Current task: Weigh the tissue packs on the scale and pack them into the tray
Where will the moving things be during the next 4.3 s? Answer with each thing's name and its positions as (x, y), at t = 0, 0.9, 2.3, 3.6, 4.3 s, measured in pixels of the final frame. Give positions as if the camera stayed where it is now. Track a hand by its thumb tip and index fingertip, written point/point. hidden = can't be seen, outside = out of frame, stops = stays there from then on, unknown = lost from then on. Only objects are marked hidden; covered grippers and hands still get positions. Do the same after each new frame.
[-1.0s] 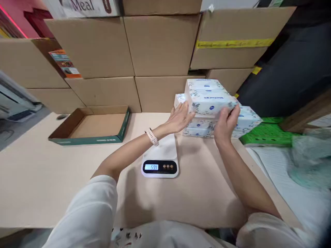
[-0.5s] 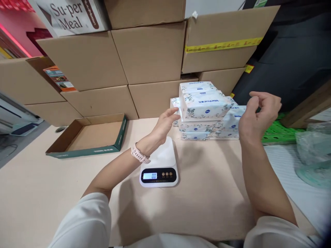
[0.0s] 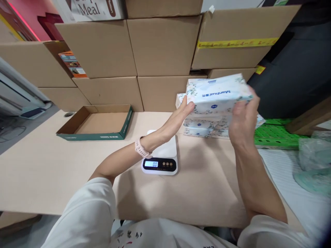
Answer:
floral Manhua tissue pack: (217, 95) (163, 139) stops
left hand: (192, 99)/(192, 86) (138, 150)/(137, 134) (138, 151)/(140, 148) (139, 152)/(142, 149) (145, 150)/(148, 132)
right hand: (236, 103)/(236, 87) (188, 149)/(188, 136) (189, 147)/(184, 148) (188, 148)/(182, 146) (177, 150)/(175, 137)

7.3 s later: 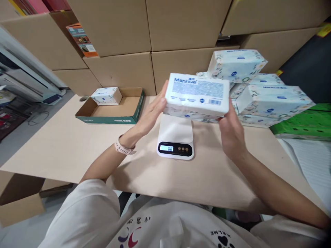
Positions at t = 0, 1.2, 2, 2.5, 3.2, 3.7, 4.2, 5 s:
floral Manhua tissue pack: (197, 97) (179, 118) (181, 119) (181, 119) (181, 119) (181, 119) (178, 118) (122, 84)
left hand: (169, 99)/(177, 84) (162, 119)/(164, 107) (146, 114)/(153, 115) (145, 113)/(153, 116) (145, 113)/(153, 116) (146, 113)/(153, 116) (161, 119)/(164, 115) unknown

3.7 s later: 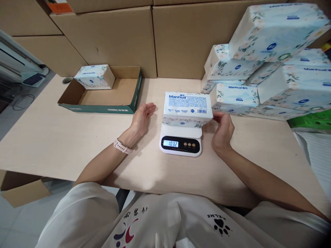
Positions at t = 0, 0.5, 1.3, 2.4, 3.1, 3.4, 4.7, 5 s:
floral Manhua tissue pack: (187, 109) (186, 109) (111, 61) (118, 76) stops
floral Manhua tissue pack: (235, 99) (235, 99) (235, 99) (235, 99) (225, 99) (233, 85) (186, 113) (186, 113)
left hand: (145, 101)/(153, 105) (165, 111)/(168, 105) unknown
right hand: (224, 114)/(210, 115) (208, 119)/(203, 111) (117, 64)/(124, 48) (193, 107)/(190, 98) (244, 109)/(242, 105) (249, 101)/(247, 86) (229, 123)/(216, 118) (229, 122)/(216, 120)

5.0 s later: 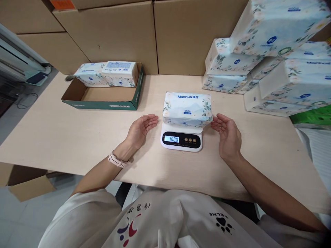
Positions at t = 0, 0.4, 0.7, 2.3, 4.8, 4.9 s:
floral Manhua tissue pack: (187, 110) (187, 110) (187, 110) (187, 108) (117, 87) (117, 87)
floral Manhua tissue pack: (282, 26) (282, 26) (282, 26) (282, 26) (203, 82) (197, 90)
right hand: (230, 117)/(217, 116) (228, 117)/(216, 117) (228, 117)/(215, 117) (215, 119)/(208, 110) (248, 96)/(237, 95) (238, 104)/(229, 103)

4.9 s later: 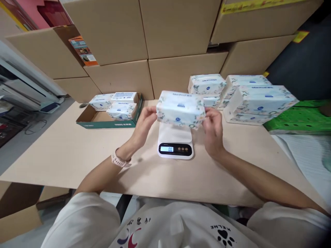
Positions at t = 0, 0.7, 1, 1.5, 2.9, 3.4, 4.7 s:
floral Manhua tissue pack: (180, 109) (177, 123) (176, 123) (178, 124) stops
left hand: (156, 110)/(156, 110) (158, 136)/(157, 129) (155, 134)/(156, 129) (142, 128)/(146, 129) (148, 131)/(147, 130) (148, 132)/(148, 130) (161, 141)/(159, 127)
right hand: (205, 116)/(203, 116) (198, 126)/(196, 129) (200, 128)/(196, 129) (215, 119)/(206, 125) (206, 122)/(204, 126) (203, 123)/(203, 125) (205, 126)/(198, 125)

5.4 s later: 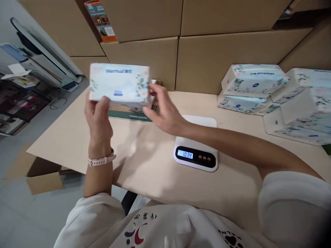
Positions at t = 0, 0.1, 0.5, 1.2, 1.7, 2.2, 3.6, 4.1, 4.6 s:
floral Manhua tissue pack: (120, 85) (98, 82) (103, 96) (110, 99) stops
floral Manhua tissue pack: (253, 81) (253, 81) (253, 81) (253, 81) (253, 81) (227, 98) (205, 124) stops
left hand: (112, 95)/(104, 92) (90, 87)/(81, 87) (96, 92)/(91, 94) (138, 78)/(135, 68) (233, 61)/(229, 64) unknown
right hand: (141, 110)/(141, 83) (113, 102)/(115, 80) (97, 103)/(112, 95) (188, 101)/(185, 85) unknown

